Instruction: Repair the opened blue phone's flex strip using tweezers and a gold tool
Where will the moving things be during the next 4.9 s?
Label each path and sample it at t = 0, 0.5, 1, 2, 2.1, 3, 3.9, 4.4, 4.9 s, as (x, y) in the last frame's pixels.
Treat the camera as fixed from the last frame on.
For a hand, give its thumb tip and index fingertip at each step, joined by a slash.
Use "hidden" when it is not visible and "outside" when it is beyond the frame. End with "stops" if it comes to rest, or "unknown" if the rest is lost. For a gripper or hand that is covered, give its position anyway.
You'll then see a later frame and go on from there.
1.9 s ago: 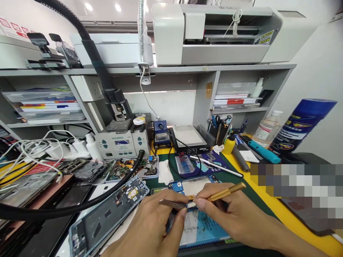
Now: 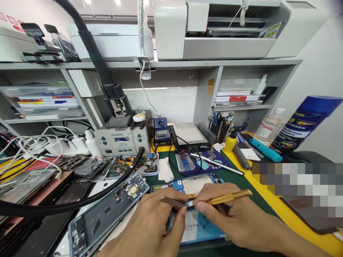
gold-handled craft knife: (224, 198) (225, 197) (225, 196) (223, 191) (223, 191) (224, 187) (224, 186) (225, 188) (222, 189)
right hand: (199, 204)/(199, 215) (201, 202)/(202, 214) (201, 200)/(202, 214) (202, 193)/(208, 211) (203, 193)/(209, 211) (204, 189)/(215, 209) (205, 187)/(214, 208) (205, 189)/(213, 208) (203, 191)/(209, 210)

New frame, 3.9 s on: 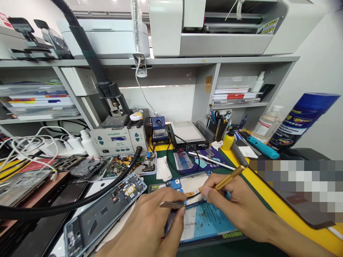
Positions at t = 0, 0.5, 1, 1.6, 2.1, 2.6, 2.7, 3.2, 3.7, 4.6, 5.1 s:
metal tweezers: (173, 206) (173, 206) (173, 202) (178, 195) (182, 194) (183, 192) (182, 190) (176, 187) (180, 184) (182, 187) (184, 188)
gold-handled craft knife: (222, 183) (222, 186) (219, 187) (207, 186) (203, 183) (206, 182) (207, 181) (214, 186) (214, 184) (218, 191) (218, 194)
left hand: (179, 208)/(189, 204) (181, 208)/(190, 204) (179, 208)/(188, 198) (181, 208)/(188, 189) (186, 209)/(188, 211) (188, 209)/(188, 212) (188, 208)/(188, 211) (187, 205)/(189, 207) (188, 201)/(186, 208) (183, 203)/(187, 205) (184, 204)/(186, 206)
right hand: (202, 185)/(212, 206) (202, 187)/(210, 206) (200, 190)/(207, 208) (193, 196)/(191, 204) (192, 197)/(187, 202) (196, 193)/(194, 204) (197, 192)/(193, 202) (202, 188)/(212, 208) (201, 187)/(210, 206) (198, 195)/(196, 209) (195, 201)/(192, 211)

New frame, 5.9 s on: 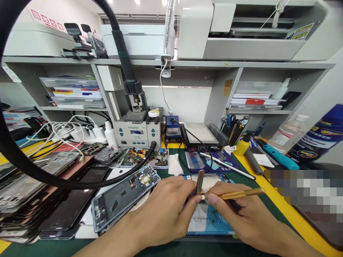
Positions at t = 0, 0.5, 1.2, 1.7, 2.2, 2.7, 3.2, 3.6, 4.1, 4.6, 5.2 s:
metal tweezers: (200, 183) (199, 183) (199, 185) (203, 185) (202, 184) (203, 185) (202, 186) (202, 187) (200, 184) (194, 178) (193, 177)
gold-handled craft knife: (235, 195) (237, 194) (237, 195) (237, 194) (238, 196) (239, 231) (219, 239) (216, 242) (213, 241) (214, 241) (259, 209)
left hand: (199, 197)/(195, 204) (198, 198)/(200, 200) (199, 199)/(204, 199) (200, 200)/(197, 206) (200, 199)/(199, 203) (200, 200)/(197, 206) (199, 199)/(198, 204) (199, 200)/(198, 203) (199, 199)/(199, 201) (198, 194)/(201, 195) (198, 194)/(200, 196)
right hand: (211, 196)/(207, 204) (213, 197)/(208, 202) (213, 198)/(207, 203) (213, 198)/(208, 204) (213, 198)/(206, 202) (213, 214)/(207, 219) (211, 223)/(201, 226) (208, 228)/(200, 229) (209, 233)/(202, 230) (210, 232)/(201, 229) (225, 204)/(215, 203)

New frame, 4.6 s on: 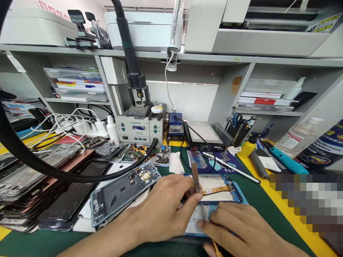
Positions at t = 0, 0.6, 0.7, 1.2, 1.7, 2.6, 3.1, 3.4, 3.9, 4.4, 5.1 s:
metal tweezers: (196, 178) (196, 177) (196, 177) (199, 179) (199, 179) (200, 181) (197, 181) (198, 182) stops
gold-handled craft knife: (215, 246) (268, 217) (257, 205) (246, 202) (245, 201) (243, 200) (244, 201) (245, 202) stops
left hand: (200, 195)/(202, 196) (200, 195)/(202, 197) (200, 196)/(201, 199) (199, 197)/(199, 202) (200, 197)/(199, 201) (199, 199)/(201, 201) (198, 198)/(202, 200) (199, 199)/(203, 200) (200, 200)/(203, 201) (200, 201)/(201, 202) (203, 199)/(197, 206)
right hand: (211, 236)/(202, 232) (229, 208)/(218, 206) (227, 203)/(217, 205) (219, 200)/(215, 212) (218, 199)/(215, 211) (217, 199)/(213, 210) (218, 201)/(213, 210) (218, 200)/(213, 209) (219, 201)/(215, 211) stops

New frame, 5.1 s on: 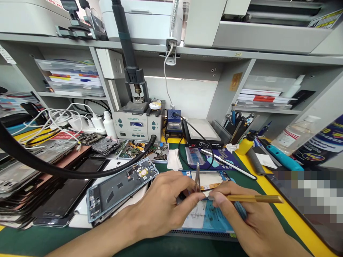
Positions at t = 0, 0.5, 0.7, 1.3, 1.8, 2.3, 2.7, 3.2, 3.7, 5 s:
metal tweezers: (197, 179) (200, 178) (202, 178) (212, 181) (208, 178) stops
gold-handled craft knife: (245, 198) (247, 198) (245, 198) (253, 200) (244, 195) (242, 196) (242, 195) (240, 193) (238, 193) (241, 190)
right hand: (219, 196)/(214, 205) (219, 195)/(215, 205) (218, 194)/(214, 206) (223, 195)/(219, 207) (219, 194)/(218, 208) (214, 195)/(214, 206) (213, 195)/(212, 206) (214, 195)/(217, 210) (212, 194)/(217, 213) (214, 191)/(214, 205)

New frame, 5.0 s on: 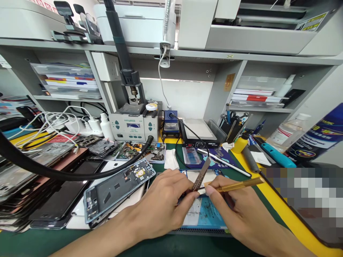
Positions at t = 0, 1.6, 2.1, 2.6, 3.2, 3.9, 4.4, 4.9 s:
metal tweezers: (200, 176) hidden hidden (192, 174) (184, 174) (179, 170) (182, 172) (186, 175)
gold-handled craft knife: (233, 186) hidden hidden (222, 182) (225, 180) (224, 180) (224, 181) (225, 178)

